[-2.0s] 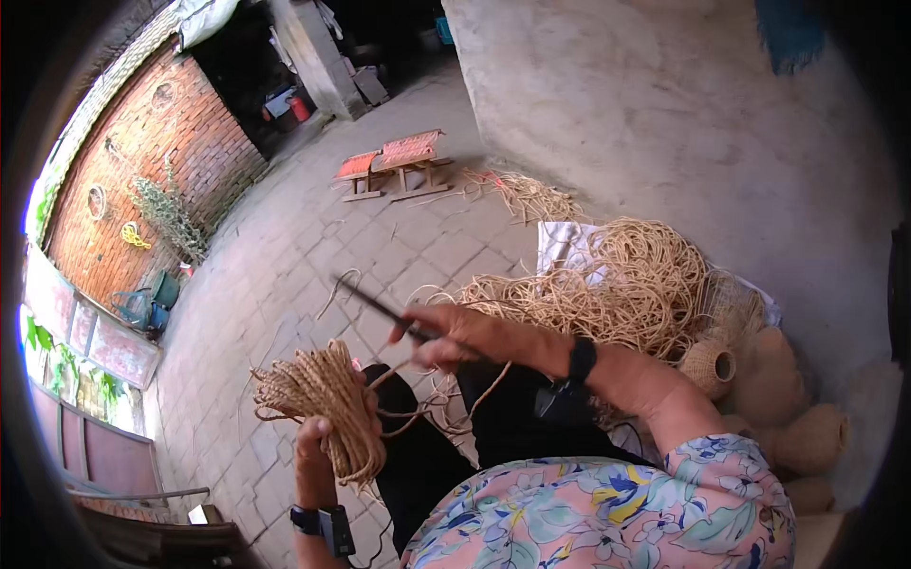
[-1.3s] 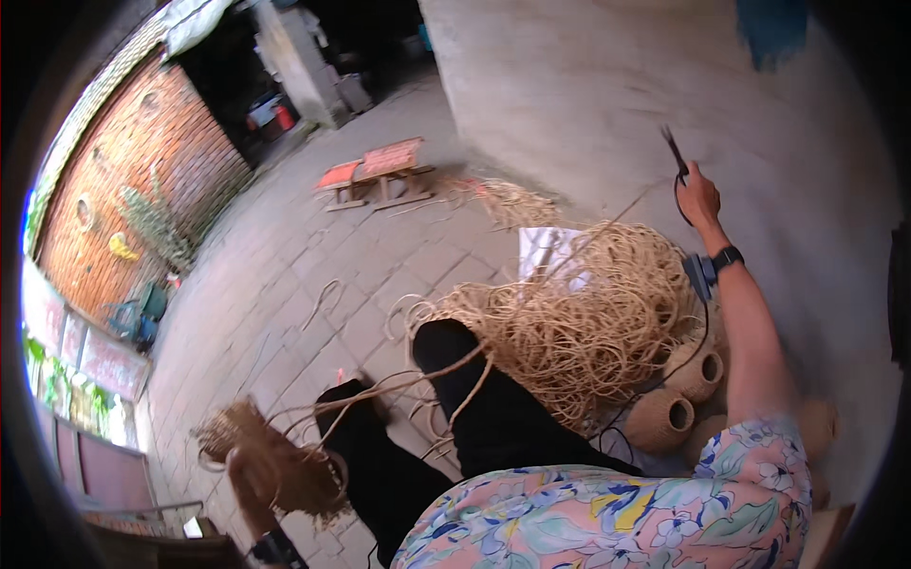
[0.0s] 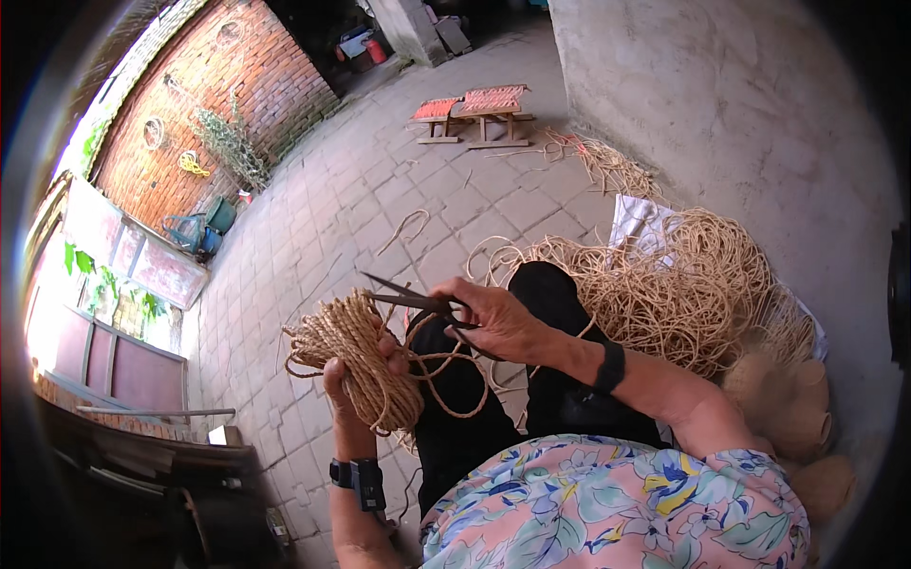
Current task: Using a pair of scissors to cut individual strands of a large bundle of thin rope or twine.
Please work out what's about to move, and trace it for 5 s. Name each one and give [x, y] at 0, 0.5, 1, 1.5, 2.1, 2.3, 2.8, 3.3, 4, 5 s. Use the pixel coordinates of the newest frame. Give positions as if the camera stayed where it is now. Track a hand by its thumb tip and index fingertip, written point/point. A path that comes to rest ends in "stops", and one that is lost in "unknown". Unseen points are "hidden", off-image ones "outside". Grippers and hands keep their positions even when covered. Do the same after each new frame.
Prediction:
black scissors: [427, 304] [595, 203] [749, 129] [612, 201] [426, 343] [439, 325] [511, 205] [740, 157] [783, 171] [419, 270]
coiled bundle of twine: [356, 360] [323, 395] [308, 411] [322, 370] [325, 364] [325, 361] [338, 379] [260, 417] [358, 355] [295, 319]
left hand: [333, 363]/[375, 320] [258, 375]/[282, 342] [236, 387]/[249, 362] [271, 346]/[297, 308] [303, 352]/[334, 312] [306, 351]/[336, 311] [322, 395]/[364, 361] [180, 405]/[192, 376] [402, 377]/[419, 356] [317, 313]/[331, 292]
right hand: [445, 334]/[435, 302] [581, 218]/[580, 205] [732, 127]/[738, 123] [605, 213]/[598, 184] [448, 385]/[431, 350] [431, 367]/[429, 330] [508, 256]/[499, 212] [738, 171]/[743, 152] [776, 181]/[785, 166] [423, 280]/[406, 289]

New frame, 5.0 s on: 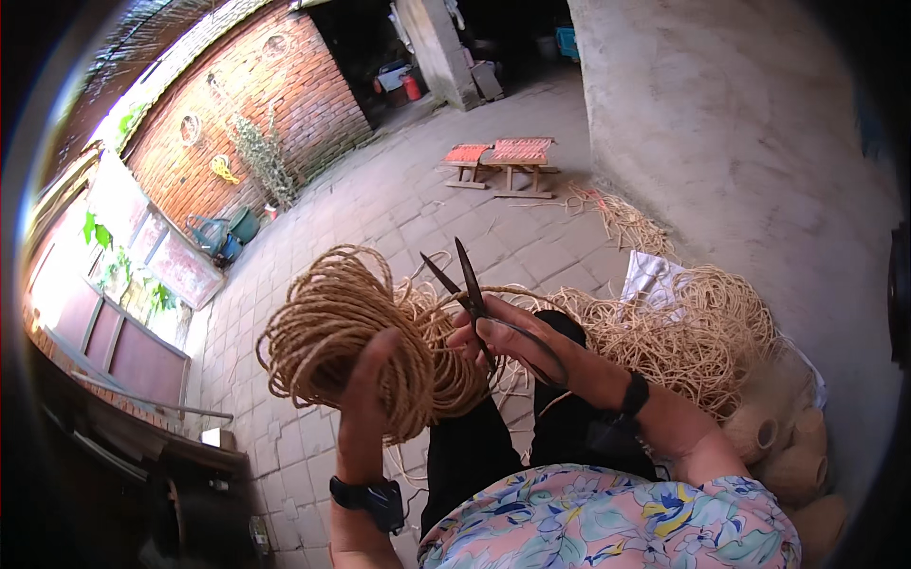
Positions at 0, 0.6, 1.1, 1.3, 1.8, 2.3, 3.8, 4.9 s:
black scissors: [480, 313] [517, 325] [463, 331] [557, 278] [676, 270] [761, 251] [772, 255] [680, 289]
coiled bundle of twine: [356, 341] [381, 331] [384, 334] [348, 355] [293, 353] [302, 377] [291, 396] [250, 399]
left hand: [380, 339]/[390, 322] [434, 349]/[427, 323] [422, 356]/[425, 334] [265, 338]/[293, 299] [186, 343]/[180, 322] [258, 338]/[269, 309] [177, 378]/[189, 349] [171, 365]/[169, 348]
right hand: [486, 322]/[464, 327] [529, 338]/[502, 348] [484, 350]/[468, 315] [551, 302]/[548, 281] [673, 285]/[678, 273] [762, 267]/[768, 248] [772, 275]/[779, 255] [676, 316]/[670, 301]

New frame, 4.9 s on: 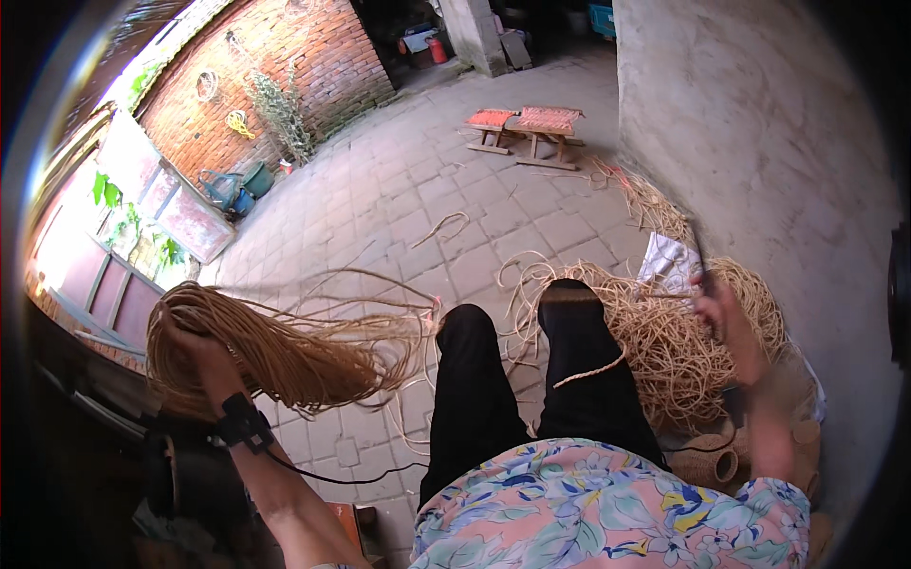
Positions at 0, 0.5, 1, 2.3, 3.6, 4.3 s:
black scissors: [705, 273] [781, 244] [517, 339] [703, 260] [412, 349] [523, 267]
coiled bundle of twine: [256, 351] [349, 352] [389, 334] [300, 357] [348, 361] [397, 340]
left hand: [175, 315]/[174, 297] [311, 317]/[320, 291] [388, 323]/[397, 279] [205, 321]/[223, 294] [293, 361]/[322, 289] [383, 354]/[421, 305]
right hand: [699, 300]/[694, 284] [777, 258]/[786, 243] [525, 341]/[507, 358] [692, 270]/[692, 259] [417, 377]/[419, 339] [549, 266]/[549, 249]

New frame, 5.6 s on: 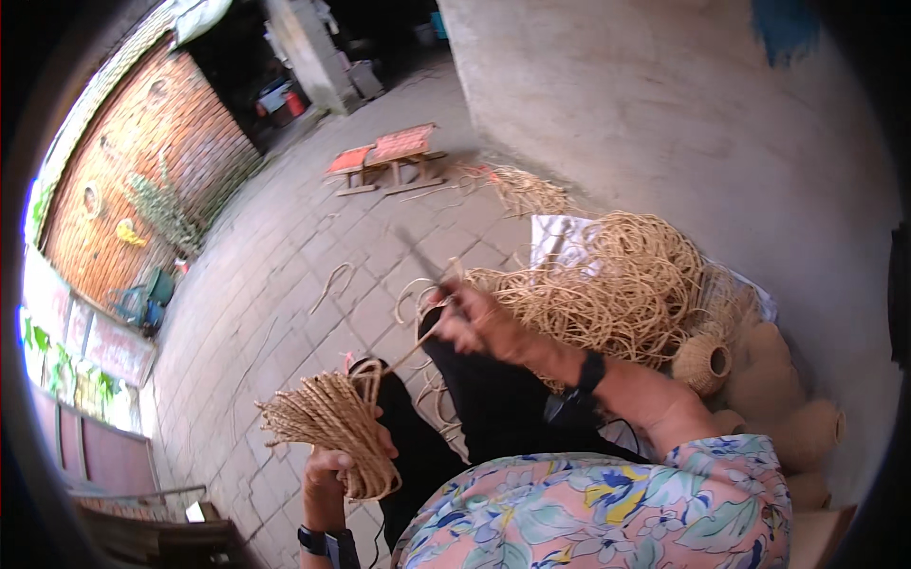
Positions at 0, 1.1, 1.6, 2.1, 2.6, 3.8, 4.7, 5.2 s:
black scissors: [438, 280] [559, 268] [392, 413] [539, 261] [387, 360] [551, 281] [683, 196] [401, 347]
coiled bundle of twine: [335, 424] [225, 465] [211, 444] [295, 422] [307, 428] [232, 471] [253, 458] [270, 445]
left hand: [345, 462]/[372, 410] [147, 443]/[152, 423] [134, 428]/[141, 388] [290, 408]/[299, 374] [311, 425]/[329, 381] [146, 456]/[149, 435] [198, 439]/[203, 403] [222, 428]/[233, 384]
right hand: [446, 330]/[432, 304] [557, 295]/[552, 269] [414, 425]/[416, 400] [541, 274]/[548, 258] [396, 387]/[382, 366] [567, 295]/[558, 272] [669, 204]/[673, 198] [430, 376]/[408, 342]

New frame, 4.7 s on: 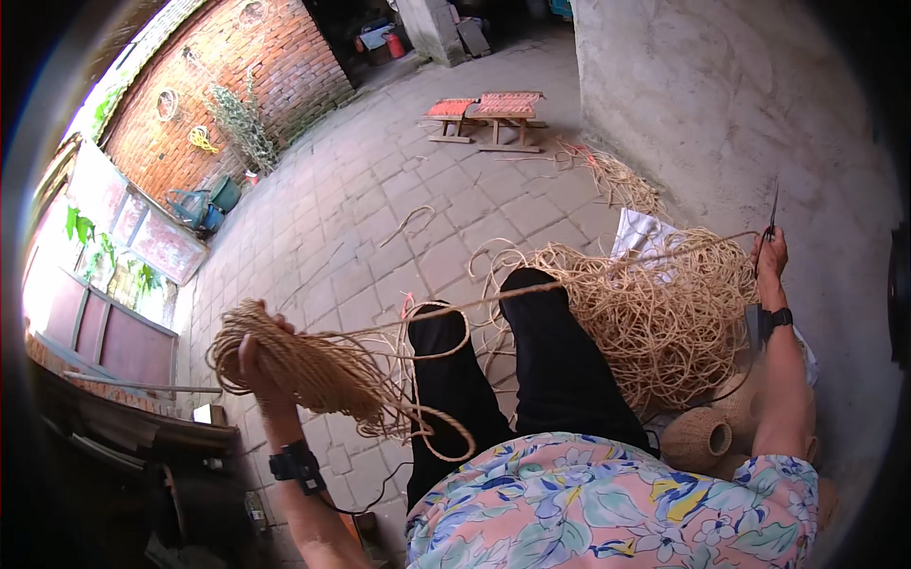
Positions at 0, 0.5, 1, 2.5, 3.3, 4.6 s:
black scissors: [770, 230] [496, 290] [498, 239] [805, 180] [429, 331] [644, 208]
coiled bundle of twine: [299, 370] [329, 358] [356, 339] [254, 411] [370, 364] [411, 350]
left hand: [245, 338]/[260, 302] [282, 330]/[306, 287] [346, 354]/[388, 302] [207, 344]/[212, 333] [355, 360]/[377, 322] [418, 374]/[450, 345]
right hand: [756, 234]/[761, 229] [517, 326]/[504, 287] [486, 286]/[473, 253] [794, 184]/[797, 172] [441, 359]/[426, 321] [633, 254]/[624, 218]

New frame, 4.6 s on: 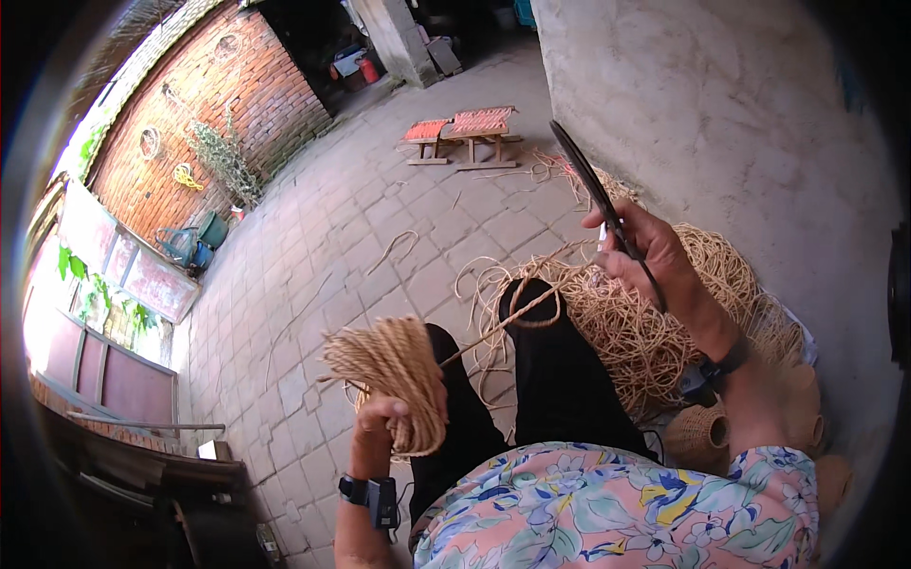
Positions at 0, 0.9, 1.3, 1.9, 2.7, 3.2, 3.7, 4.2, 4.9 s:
black scissors: [609, 215] [658, 203] [516, 363] [436, 369] [645, 211] [725, 196] [442, 347] [621, 232] [590, 259]
coiled bundle of twine: [391, 377] [383, 368] [348, 373] [363, 377] [241, 432] [296, 406] [351, 376] [308, 401] [267, 412]
left hand: [400, 401]/[431, 369] [410, 391]/[424, 376] [385, 395]/[388, 376] [405, 400]/[415, 384] [163, 424]/[168, 405] [263, 374]/[274, 357] [370, 373]/[382, 341] [258, 397]/[274, 359] [168, 384]/[182, 334]
right hand: [602, 263]/[590, 227] [650, 222]/[644, 202] [518, 369]/[507, 378] [453, 369]/[434, 342] [639, 229]/[643, 213] [724, 203]/[726, 184] [455, 375]/[443, 346] [612, 243]/[608, 226] [597, 279]/[594, 254]

